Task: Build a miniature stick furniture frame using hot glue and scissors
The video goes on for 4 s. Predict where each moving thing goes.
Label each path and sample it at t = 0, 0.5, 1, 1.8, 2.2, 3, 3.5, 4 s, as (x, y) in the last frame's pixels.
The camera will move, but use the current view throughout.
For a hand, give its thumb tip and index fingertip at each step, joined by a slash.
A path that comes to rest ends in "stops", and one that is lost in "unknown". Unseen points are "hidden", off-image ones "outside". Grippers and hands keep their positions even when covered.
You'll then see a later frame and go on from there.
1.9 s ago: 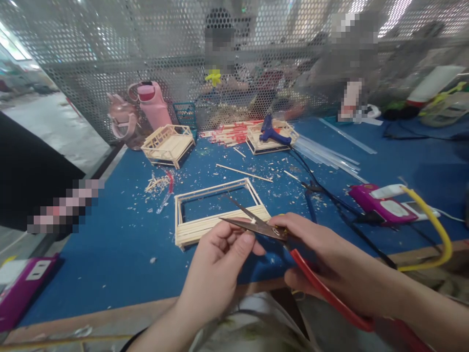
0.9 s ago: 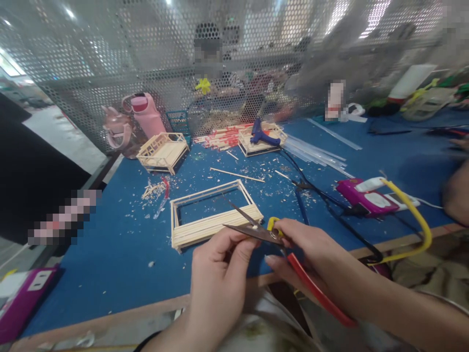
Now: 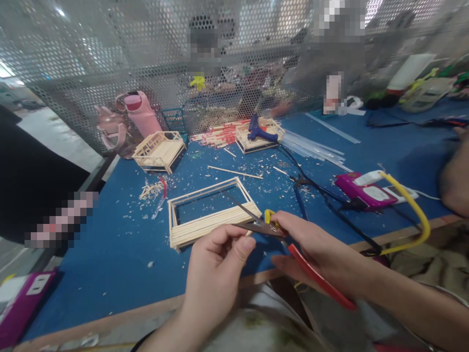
scissors with red and yellow handles: (284, 239) (283, 242) (284, 242) (282, 173) (290, 170) stops
thin wooden stick: (248, 234) (255, 231) (256, 237) (178, 219) (204, 201) (216, 217) (212, 216) (209, 202)
unfinished rectangular stick frame: (211, 212) (211, 212) (211, 212) (211, 212) (211, 212) (219, 215) (213, 217) (207, 191)
left hand: (255, 234)/(257, 237) (257, 238)/(262, 235) (261, 240)/(268, 238) (203, 209)/(214, 190) (198, 193)/(203, 188) (181, 223)/(180, 217) unknown
right hand: (275, 252)/(274, 244) (277, 259)/(277, 253) (286, 252)/(282, 248) (270, 168)/(280, 173) (241, 191)/(238, 198) (245, 205)/(243, 210) (250, 201)/(243, 207) (246, 191)/(238, 196)

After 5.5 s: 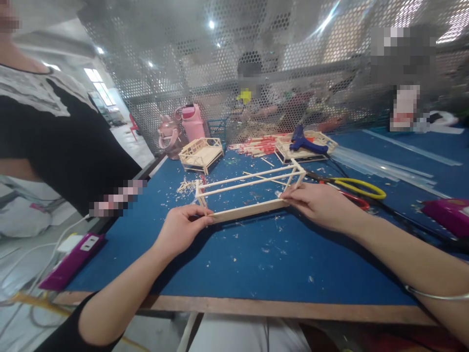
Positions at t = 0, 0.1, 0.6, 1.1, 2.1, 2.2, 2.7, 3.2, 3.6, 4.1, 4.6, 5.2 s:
thin wooden stick: (247, 206) (247, 205) (250, 204) (248, 202) (252, 197) (253, 196) (247, 200) (287, 221) stops
unfinished rectangular stick frame: (249, 194) (249, 192) (252, 190) (246, 187) (246, 185) (247, 184) (246, 189) (238, 186) (239, 186) (237, 184) (240, 187) (240, 188)
blue hot glue gun: (303, 142) (303, 142) (303, 142) (303, 142) (303, 142) (303, 142) (303, 142) (303, 142) (294, 137) (346, 108) outside (332, 72)
miniature stick bed with railings: (303, 149) (303, 149) (303, 149) (303, 149) (303, 149) (303, 149) (303, 149) (303, 149) (303, 149) (303, 149) (303, 149) (293, 106)
left hand: (214, 216)/(214, 218) (214, 216)/(214, 215) (202, 213)/(205, 212) (217, 208)/(212, 216) (217, 205)/(214, 210) (218, 205)/(214, 210) (215, 209)/(216, 212) (211, 208)/(213, 212) (213, 210)/(214, 213) (213, 208)/(215, 214) (215, 211)/(216, 217) (215, 211)/(216, 220)
right hand: (287, 198)/(278, 202) (289, 197)/(280, 200) (290, 195)/(282, 199) (287, 197)/(280, 200) (292, 192)/(296, 191) (293, 190)/(298, 192) (291, 189)/(284, 195) (314, 186)/(311, 187) (289, 142)/(292, 135) (332, 120)/(336, 128) (406, 91)/(424, 90) (307, 81)/(302, 89)

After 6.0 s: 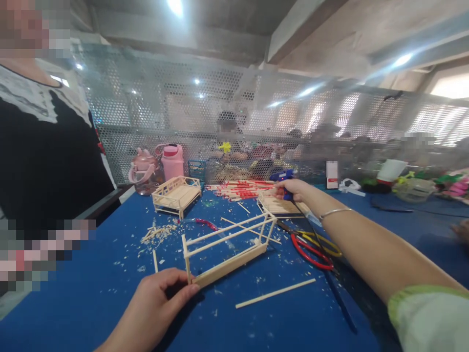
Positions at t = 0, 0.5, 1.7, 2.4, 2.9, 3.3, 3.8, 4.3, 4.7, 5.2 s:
unfinished rectangular stick frame: (229, 250) (222, 245) (233, 250) (233, 251) (233, 250) (242, 254) stops
blue hot glue gun: (283, 179) (360, 217) (319, 257) (320, 255) (320, 256) (295, 269) (256, 291) (255, 291) (256, 288) (251, 291)
left hand: (196, 282)/(196, 292) (199, 278)/(196, 286) (211, 291)/(199, 297) (211, 290)/(201, 295) (208, 285)/(194, 270) (206, 299)/(202, 272) (207, 300)/(203, 276) stops
right hand: (271, 176)/(270, 180) (348, 220)/(352, 244) (315, 268)/(344, 304) (318, 267)/(342, 292) (315, 263)/(342, 297) unknown

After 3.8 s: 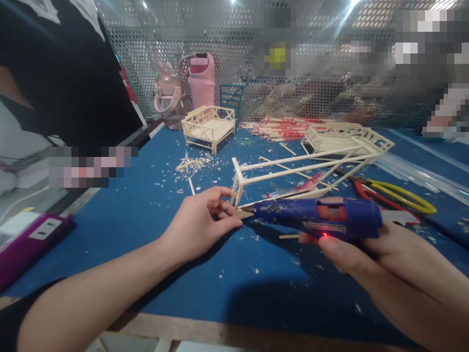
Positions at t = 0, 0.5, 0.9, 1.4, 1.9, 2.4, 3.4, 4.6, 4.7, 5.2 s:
thin wooden stick: (295, 237) (295, 237) (295, 237) (295, 237) (295, 237) (295, 237) (295, 237) (295, 237) (295, 237) (313, 204)
unfinished rectangular stick frame: (297, 181) (297, 181) (297, 180) (295, 182) (293, 181) (300, 183) (297, 180) (275, 174) (276, 176) (295, 177)
blue hot glue gun: (326, 217) (321, 217) (322, 215) (310, 218) (309, 226) (308, 228) (317, 210) (347, 128) (350, 135) (350, 135)
left hand: (244, 221)/(238, 201) (244, 220)/(238, 201) (243, 220)/(237, 201) (243, 219)/(239, 202) (243, 220)/(239, 202) (243, 221)/(239, 202) (240, 213)/(238, 196) (237, 198)/(231, 190) (238, 199)/(230, 190) (236, 208)/(231, 193)
right hand: (316, 234)/(281, 213) (308, 234)/(279, 218) (314, 232)/(284, 214) (305, 234)/(279, 218) (302, 242)/(275, 215) (302, 245)/(280, 221) (311, 228)/(284, 221) (368, 139)/(360, 114) (388, 151)/(370, 148) (362, 214)/(343, 211)

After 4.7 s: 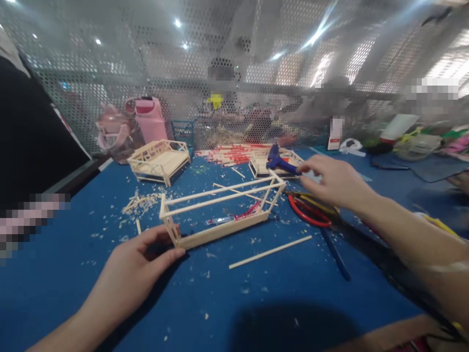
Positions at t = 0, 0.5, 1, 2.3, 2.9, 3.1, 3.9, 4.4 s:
thin wooden stick: (271, 252) (264, 233) (240, 224) (233, 226) (229, 228) (227, 228) (216, 228) (226, 227)
unfinished rectangular stick frame: (222, 212) (235, 213) (235, 213) (233, 213) (231, 212) (230, 212) (225, 209) (229, 212)
left hand: (185, 245)/(181, 234) (185, 254)/(182, 237) (185, 255)/(184, 241) (184, 251)/(183, 240) (185, 251)/(183, 238) (184, 250)/(183, 238) (186, 247)/(184, 236) (185, 251)/(183, 240)
right hand: (300, 179)/(291, 176) (286, 238)/(276, 237) (262, 230)/(252, 228) (258, 226)/(249, 227) (257, 222)/(248, 223) (256, 224)/(246, 222) (239, 225)/(235, 226) (233, 233)/(242, 240)

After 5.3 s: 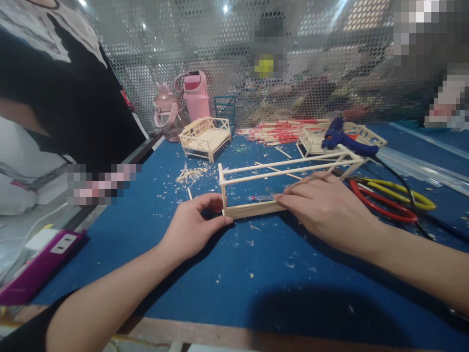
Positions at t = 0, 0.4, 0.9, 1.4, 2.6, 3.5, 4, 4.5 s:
thin wooden stick: (262, 204) (262, 205) (283, 194) (290, 192) (306, 168) (305, 168) (304, 176) (308, 182)
unfinished rectangular stick frame: (282, 187) (282, 186) (280, 176) (269, 174) (293, 166) (289, 168) (291, 172) (294, 176)
left hand: (234, 218)/(231, 206) (233, 216)/(230, 204) (267, 213)/(281, 205) (262, 201)/(265, 211) (310, 202)/(320, 200) (298, 205)/(291, 216) (302, 206)/(304, 197) (321, 154)/(318, 153)
right hand: (286, 200)/(277, 203) (288, 199)/(277, 205) (286, 198)/(281, 205) (380, 182)/(348, 190) (323, 170)/(313, 162) (320, 184)/(321, 171) (313, 185)/(315, 177) (304, 197)/(304, 175)

